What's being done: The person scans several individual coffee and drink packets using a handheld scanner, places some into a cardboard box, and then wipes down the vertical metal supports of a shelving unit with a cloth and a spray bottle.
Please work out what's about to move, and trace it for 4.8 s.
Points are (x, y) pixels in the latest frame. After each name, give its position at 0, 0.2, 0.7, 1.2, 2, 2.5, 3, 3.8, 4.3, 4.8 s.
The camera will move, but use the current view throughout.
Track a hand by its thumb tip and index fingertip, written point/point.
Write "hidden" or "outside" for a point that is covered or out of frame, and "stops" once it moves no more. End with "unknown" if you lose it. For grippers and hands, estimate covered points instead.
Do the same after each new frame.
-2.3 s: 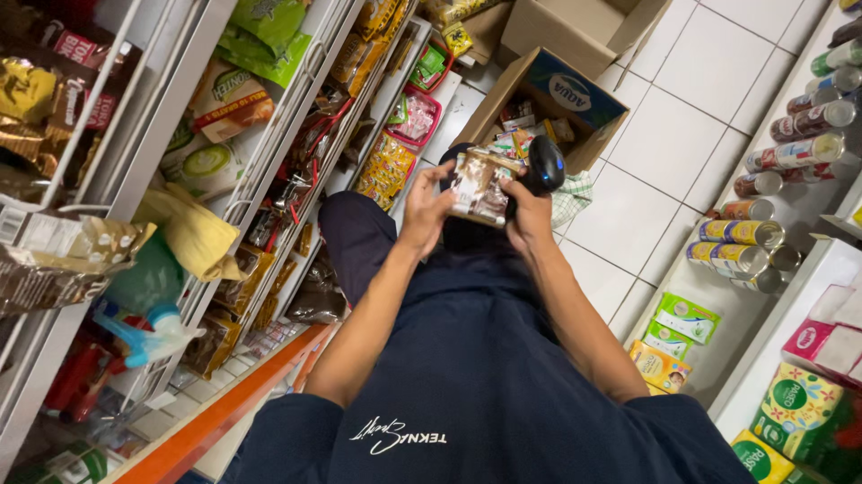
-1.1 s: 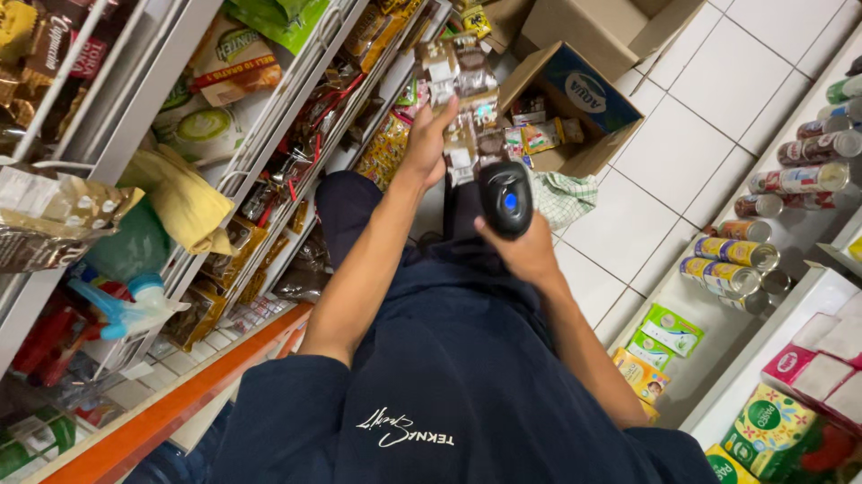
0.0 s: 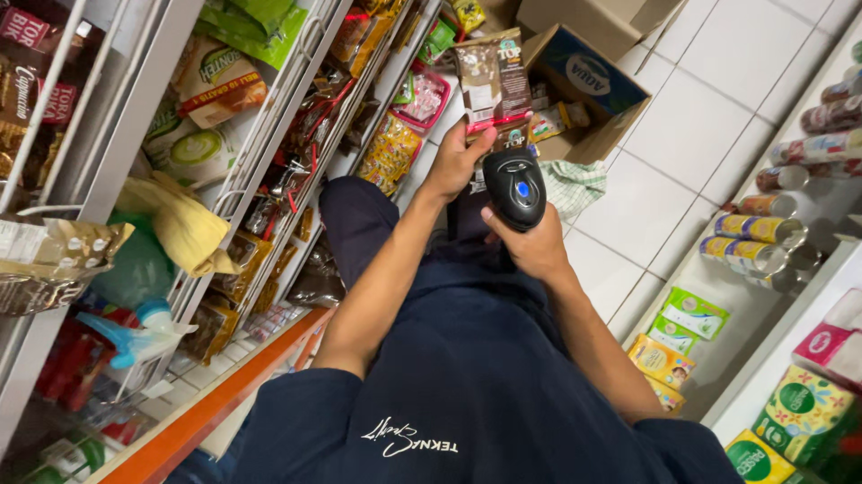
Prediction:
black handheld barcode scanner: (516, 187) (511, 188) (591, 176) (550, 189) (522, 154) (468, 205) (518, 157) (558, 192) (579, 185) (554, 147)
strip of brown TOP coffee sachets: (494, 87) (495, 93) (501, 157) (518, 193) (480, 177) (440, 121) (468, 168) (510, 180) (502, 185) (487, 174)
white and green checked cloth: (574, 187) (574, 187) (574, 187) (606, 178) (531, 110) (483, 145) (484, 163) (596, 162) (566, 182) (566, 182)
left hand: (491, 133)/(498, 114) (492, 140)/(500, 127) (498, 162)/(501, 150) (514, 193)/(519, 183) (476, 182)/(487, 165) (444, 148)/(457, 148) (476, 182)/(487, 171) (502, 173)/(514, 169) (493, 181)/(504, 176) (476, 183)/(468, 148)
right hand: (484, 215)/(490, 216) (479, 216)/(486, 216) (562, 181)/(581, 178) (545, 208)/(559, 195) (496, 172)/(510, 158) (456, 219)/(468, 202) (488, 175)/(501, 168) (550, 210)/(564, 198) (551, 192)/(554, 189) (508, 173)/(526, 152)

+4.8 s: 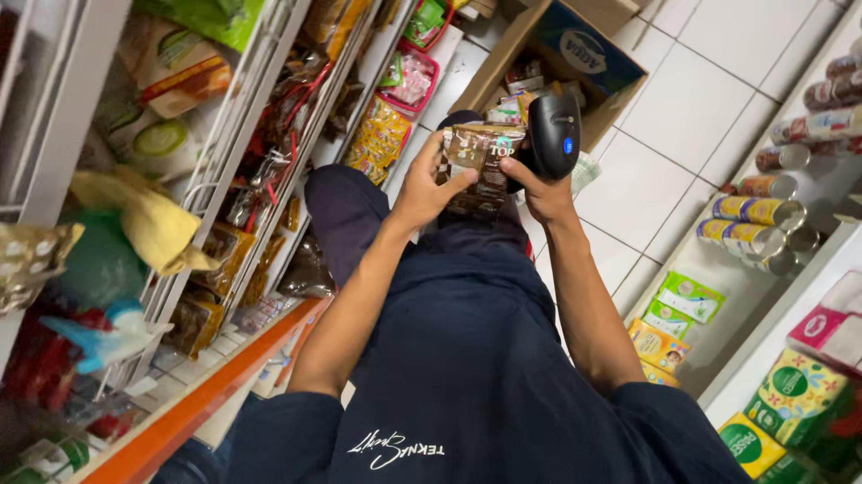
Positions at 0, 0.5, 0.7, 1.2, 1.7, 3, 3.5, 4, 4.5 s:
black handheld barcode scanner: (552, 136) (534, 152) (538, 135) (522, 142) (524, 141) (478, 194) (486, 188) (479, 191) (523, 157)
strip of brown TOP coffee sachets: (482, 164) (473, 142) (491, 158) (465, 174) (466, 151) (435, 87) (442, 92) (450, 112) (448, 160)
left hand: (471, 174)/(463, 137) (465, 165)/(462, 144) (476, 197)/(479, 189) (424, 147)/(462, 145) (466, 153)/(458, 127) (431, 88)/(413, 64) (466, 136)/(429, 94) (475, 160)/(448, 117) (457, 180)/(432, 133)
right hand: (505, 164)/(523, 142) (530, 148)/(512, 161) (530, 142)/(508, 140) (486, 183)/(494, 145) (485, 163)/(500, 146) (460, 225)/(476, 219) (465, 218)/(479, 219) (456, 222)/(466, 223) (485, 182)/(495, 158)

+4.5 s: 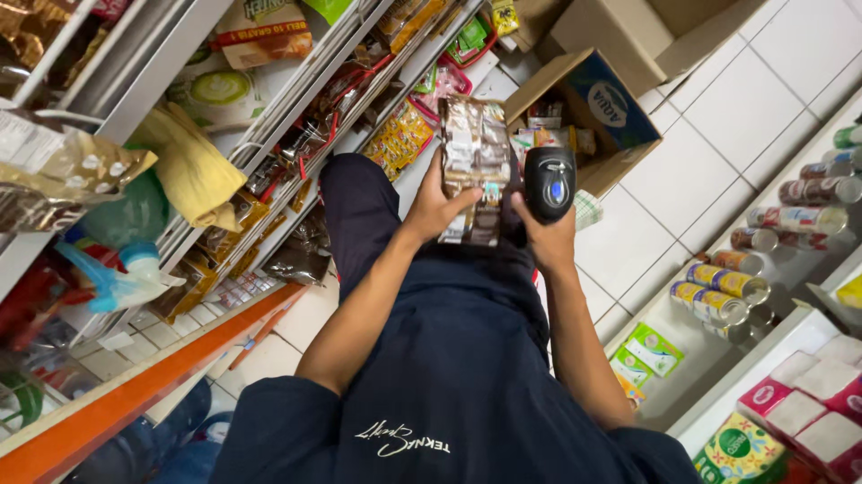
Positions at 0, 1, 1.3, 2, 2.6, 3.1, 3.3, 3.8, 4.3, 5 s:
black handheld barcode scanner: (550, 183) (487, 148) (471, 144) (361, 134) outside outside (200, 9) (157, 13) (430, 103) (548, 151)
strip of brown TOP coffee sachets: (474, 171) (412, 200) (385, 195) (125, 107) outside outside outside outside outside hidden
white and green checked cloth: (586, 210) (586, 210) (586, 210) (586, 210) (586, 210) (586, 210) (586, 210) (586, 210) (586, 210) (546, 230)
left hand: (479, 192)/(463, 142) (394, 229)/(371, 210) (391, 253)/(320, 196) (131, 188)/outside outside (74, 103)/outside (31, 85)/outside (20, 116)/outside (373, 179)/(354, 161) (537, 194)/(527, 174)
right hand: (509, 198)/(521, 179) (448, 191)/(454, 140) (417, 195)/(421, 139) (320, 194)/(314, 144) (178, 31)/outside (128, 31)/outside (118, 90)/outside (131, 106)/(125, 70) (383, 138)/(384, 86) (566, 226)/(574, 218)

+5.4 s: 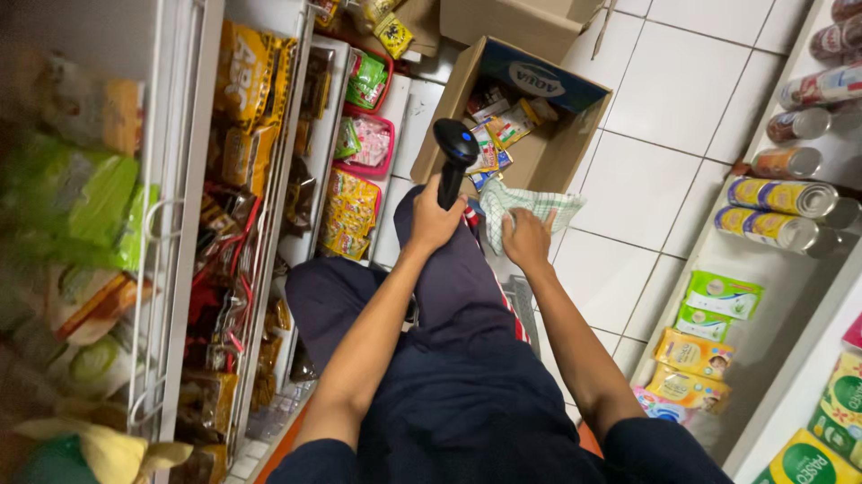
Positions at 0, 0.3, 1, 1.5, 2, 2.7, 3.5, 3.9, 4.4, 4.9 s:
black handheld barcode scanner: (455, 148) (457, 129) (456, 124) (461, 133) (466, 131) (437, 122) (417, 200) (399, 211) (400, 215) (425, 238)
strip of yellow Good Day sachets: (505, 130) (505, 130) (490, 133) (493, 145) (498, 143) (490, 166) (462, 214) (446, 249) (438, 245) (397, 230)
left hand: (463, 195)/(451, 180) (461, 172)/(448, 157) (450, 162)/(434, 137) (454, 171)/(444, 147) (455, 169)/(447, 147) (450, 172)/(448, 153) (438, 250)/(440, 236) (438, 263)/(430, 247) (427, 278)/(422, 254) (444, 309)/(454, 267)
right hand: (504, 219)/(510, 214) (481, 188)/(487, 180) (448, 183)/(456, 171) (440, 181)/(443, 177) (443, 180)/(447, 181) (502, 167)/(507, 183) (459, 290)/(465, 280) (447, 299)/(445, 272) (459, 286)/(471, 266) (456, 312)/(460, 306)

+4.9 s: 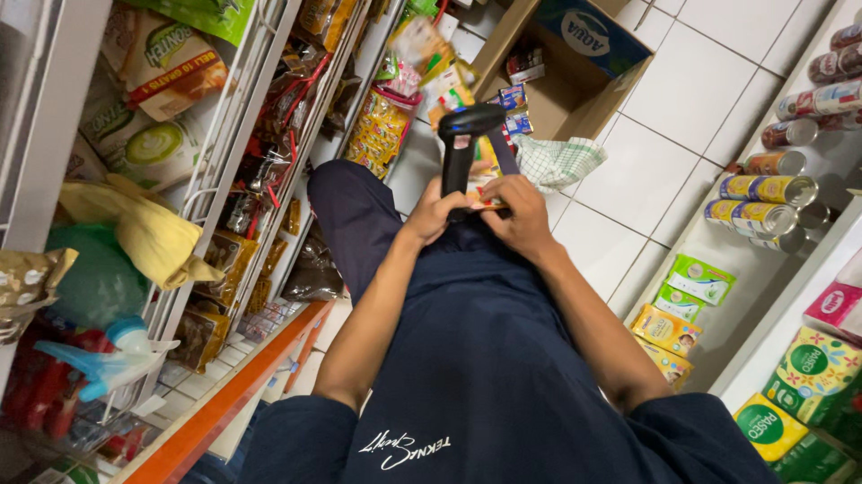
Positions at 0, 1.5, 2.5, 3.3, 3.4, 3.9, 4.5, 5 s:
black handheld barcode scanner: (466, 129) (582, 109) (581, 154) (616, 140) (538, 147) (498, 173) (514, 166) (576, 130)
white and green checked cloth: (559, 161) (559, 161) (603, 156) (562, 120) (567, 113) (506, 136) (499, 211) (488, 215)
strip of yellow Good Day sachets: (450, 97) (493, 141) (532, 145) (512, 96) (518, 87) (480, 101) (470, 134) (496, 130)
left hand: (468, 204)/(486, 168) (474, 161)/(483, 163) (527, 160)/(534, 147) (509, 124)/(521, 106) (501, 116)/(525, 110) (454, 127)/(481, 116) (439, 108)/(466, 94) (473, 120)/(497, 113)
right hand: (479, 210)/(487, 199) (537, 148)/(549, 128) (556, 164)/(583, 158) (566, 157)/(575, 159) (528, 167)/(543, 148) (491, 192)/(499, 167) (510, 196)/(511, 186) (542, 151)/(544, 146)

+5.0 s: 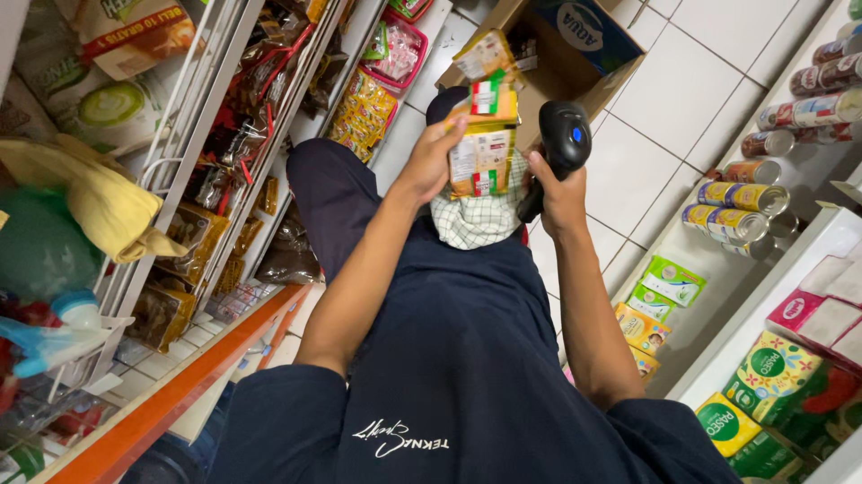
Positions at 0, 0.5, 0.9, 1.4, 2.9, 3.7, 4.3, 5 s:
black handheld barcode scanner: (564, 138) (510, 195) (521, 193) (587, 125) (516, 170) (537, 150) (551, 140) (581, 100)
strip of yellow Good Day sachets: (485, 132) (501, 124) (506, 135) (515, 157) (479, 84) (446, 103) (465, 110) (502, 108)
left hand: (462, 120)/(487, 114) (488, 98)/(516, 107) (490, 108)/(519, 112) (500, 162)/(519, 162) (464, 119)/(464, 94) (415, 60)/(422, 30) (462, 115)/(463, 83) (474, 178)/(478, 111)
right hand: (529, 157)/(532, 152) (524, 226)/(519, 197) (535, 217)/(529, 191) (556, 144)/(564, 125) (526, 191)/(520, 154) (499, 186)/(506, 151) (515, 165)/(520, 110) (526, 131)/(545, 108)

